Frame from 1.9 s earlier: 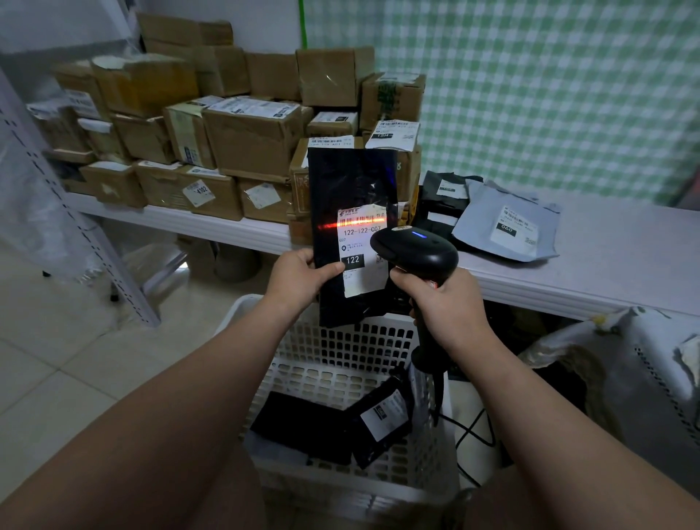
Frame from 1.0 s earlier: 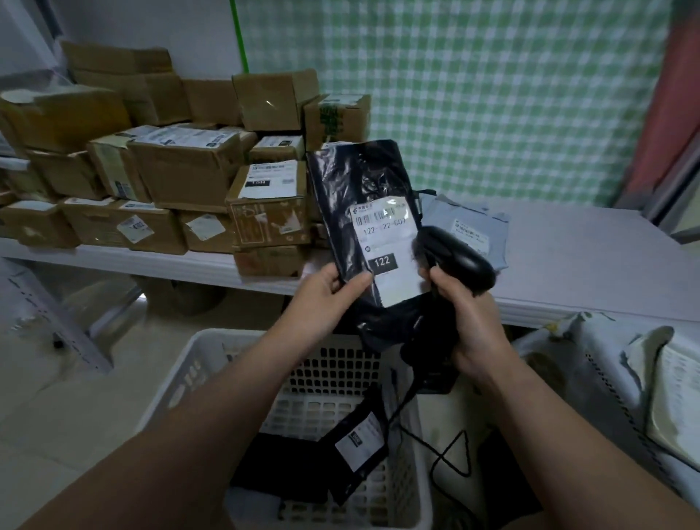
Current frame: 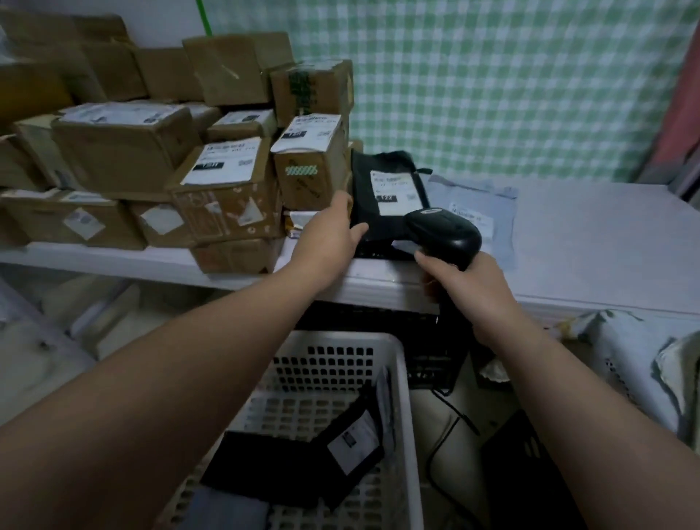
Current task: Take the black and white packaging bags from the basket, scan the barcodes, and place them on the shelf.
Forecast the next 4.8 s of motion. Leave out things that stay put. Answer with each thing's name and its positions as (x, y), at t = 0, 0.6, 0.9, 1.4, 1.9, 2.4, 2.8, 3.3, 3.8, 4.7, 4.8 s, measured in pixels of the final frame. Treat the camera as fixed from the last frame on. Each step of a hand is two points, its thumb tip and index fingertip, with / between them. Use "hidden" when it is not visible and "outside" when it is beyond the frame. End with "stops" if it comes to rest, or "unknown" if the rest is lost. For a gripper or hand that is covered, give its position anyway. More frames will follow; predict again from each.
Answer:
black handheld barcode scanner: (446, 249) (416, 346) (414, 351) (408, 353) (351, 308) (370, 282) (404, 276) (377, 317) (378, 313) (539, 202) (531, 193)
pale gray mailer bag labeled 060: (385, 413) (385, 413) (385, 413) (376, 403) (299, 383) (287, 353) (292, 317) (289, 307) (295, 299) (449, 168) (458, 149)
left hand: (365, 219)/(350, 203) (346, 391)/(347, 380) (371, 390)/(387, 370) (354, 392)/(352, 384) (299, 339)/(292, 337) (278, 324)/(278, 300) (268, 308)/(271, 302) (261, 302)/(265, 298) (262, 297)/(268, 289) (427, 195)/(414, 183) (433, 168)/(418, 164)
right hand: (416, 253)/(420, 264) (404, 361)/(411, 365) (401, 363)/(403, 366) (395, 365)/(397, 366) (320, 339)/(330, 320) (349, 323)/(348, 310) (363, 286)/(375, 270) (341, 324)/(355, 342) (340, 323)/(343, 306) (504, 196)/(514, 217) (499, 186)/(506, 207)

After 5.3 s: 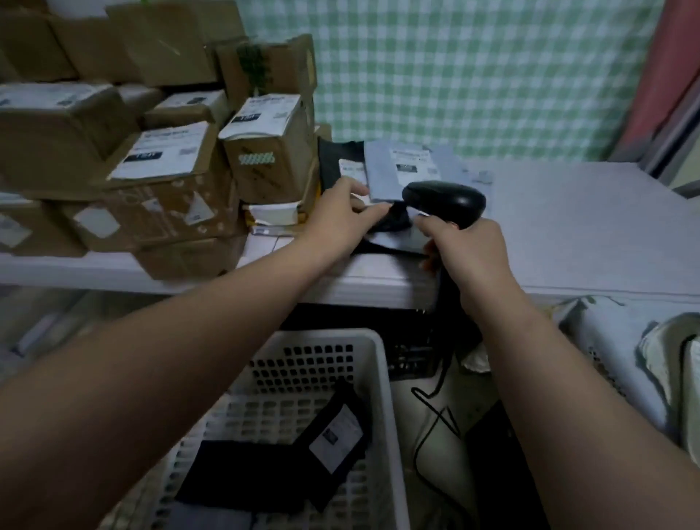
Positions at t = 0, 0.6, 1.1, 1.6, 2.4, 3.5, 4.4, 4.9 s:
black handheld barcode scanner: (448, 216) (287, 396) (300, 403) (291, 403) (276, 338) (227, 338) (236, 340) (446, 264)
long black mailer bag labeled 122: (243, 475) (243, 475) (248, 480) (227, 473) (152, 398) (153, 316) (174, 313) (373, 233)
left hand: (386, 202)/(366, 194) (240, 451)/(240, 434) (255, 478)/(262, 434) (234, 454)/(234, 446) (129, 374)/(120, 370) (153, 328)/(145, 312) (162, 332)/(164, 311) (366, 312)/(366, 289)
right hand: (411, 214)/(424, 231) (272, 415)/(286, 424) (283, 419)/(293, 426) (273, 420)/(283, 431) (224, 373)/(237, 342) (180, 357)/(186, 345) (179, 363)/(198, 318) (403, 252)/(409, 237)

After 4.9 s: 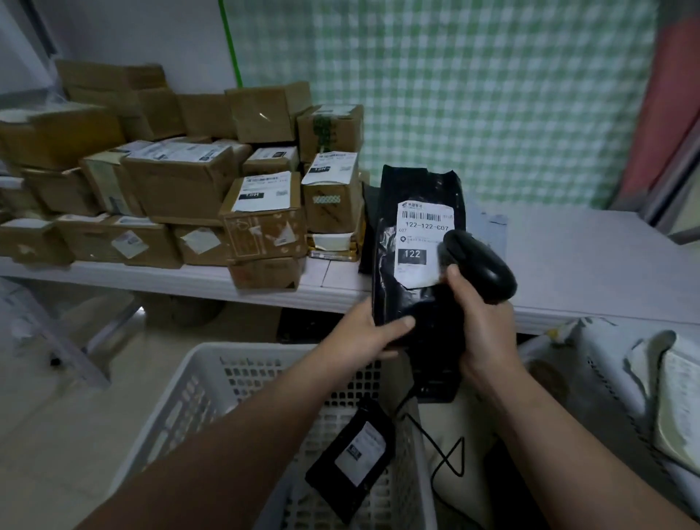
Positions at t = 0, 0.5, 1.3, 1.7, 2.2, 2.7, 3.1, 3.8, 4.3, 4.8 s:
black handheld barcode scanner: (472, 280) (465, 250) (389, 375) (361, 399) (363, 405) (368, 385) (361, 338) (367, 310) (379, 318) (387, 322)
long black mailer bag labeled 122: (418, 257) (401, 216) stops
black mailer bag labeled 060: (354, 457) (354, 457) (354, 457) (355, 456) (355, 460) (300, 423) (291, 342) (314, 292) (318, 294) (311, 296)
left hand: (411, 315)/(410, 299) (389, 228)/(380, 231) (322, 410)/(317, 413) (337, 463)/(322, 448) (330, 458)/(326, 464) (271, 442)/(272, 443) (255, 381)/(251, 380) (297, 320)/(299, 311) stops
right hand: (442, 269)/(445, 261) (435, 246)/(442, 248) (374, 395)/(382, 396) (346, 409)/(354, 413) (352, 416)/(360, 421) (349, 403)/(357, 410) (329, 358)/(335, 334) (329, 320)/(346, 299) (343, 321)/(350, 317) (348, 328)/(355, 321)

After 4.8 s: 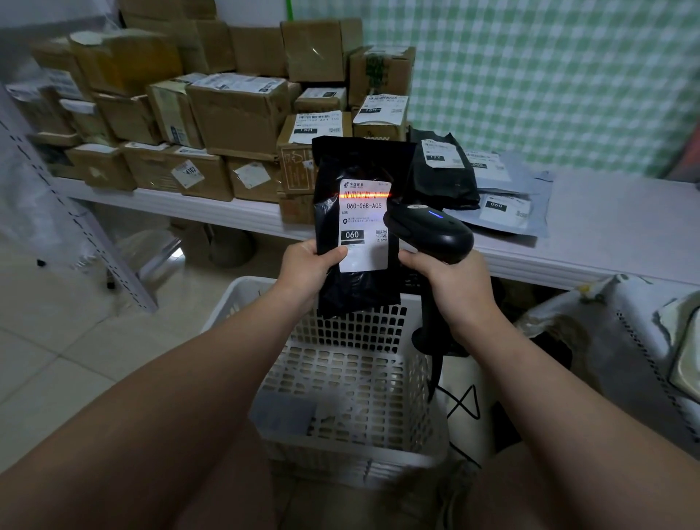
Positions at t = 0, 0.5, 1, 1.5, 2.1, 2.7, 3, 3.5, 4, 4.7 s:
black handheld barcode scanner: (434, 248) (433, 251) (521, 216) (555, 206) (412, 264) (336, 345) (339, 359) (342, 373) (346, 357) (426, 261)
black mailer bag labeled 060: (361, 225) (362, 224) (483, 168) (500, 149) (483, 161) stops
pale gray mailer bag labeled 060: (282, 415) (282, 415) (282, 415) (282, 415) (282, 415) (282, 415) (282, 415) (281, 415) (278, 401) (328, 251)
left hand: (346, 249)/(347, 241) (347, 247)/(349, 239) (438, 227)/(440, 222) (480, 172)/(477, 168) (337, 302)/(337, 304) (299, 398)/(299, 378) (294, 419)/(302, 387) (292, 425)/(296, 388) (292, 391)/(296, 379) (313, 264)/(320, 258)
right hand: (397, 252)/(405, 244) (398, 257)/(404, 241) (484, 211)/(487, 198) (524, 198)/(532, 204) (390, 274)/(396, 284) (328, 358)/(331, 362) (329, 369)/(334, 373) (334, 383)/(339, 387) (335, 368)/(338, 370) (392, 252)/(397, 256)

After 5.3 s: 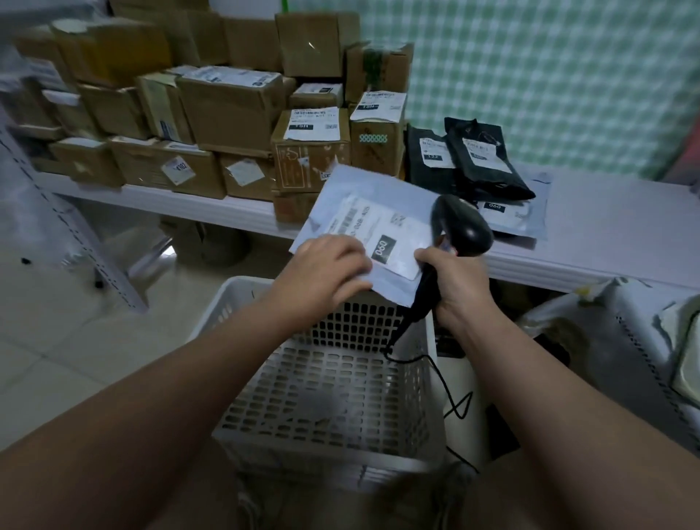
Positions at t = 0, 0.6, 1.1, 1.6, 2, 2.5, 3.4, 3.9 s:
black handheld barcode scanner: (453, 240) (409, 237) (393, 249) (395, 251) (434, 243) (558, 219) (576, 166) (583, 201)
pale gray mailer bag labeled 060: (370, 232) (332, 200) (318, 223) (317, 225) (358, 225) (477, 168) (475, 138) (471, 142)
left hand: (372, 278)/(367, 265) (325, 226)/(323, 217) (302, 241)/(301, 232) (303, 241)/(302, 231) (330, 238)/(334, 228) (452, 186)/(436, 167) (470, 175)/(469, 158) (483, 177)/(485, 162)
right hand: (412, 257)/(425, 247) (377, 244)/(388, 242) (364, 259)/(375, 270) (366, 261)/(374, 268) (402, 250)/(406, 232) (523, 205)/(534, 206) (574, 153)/(566, 184) (596, 194)/(603, 212)

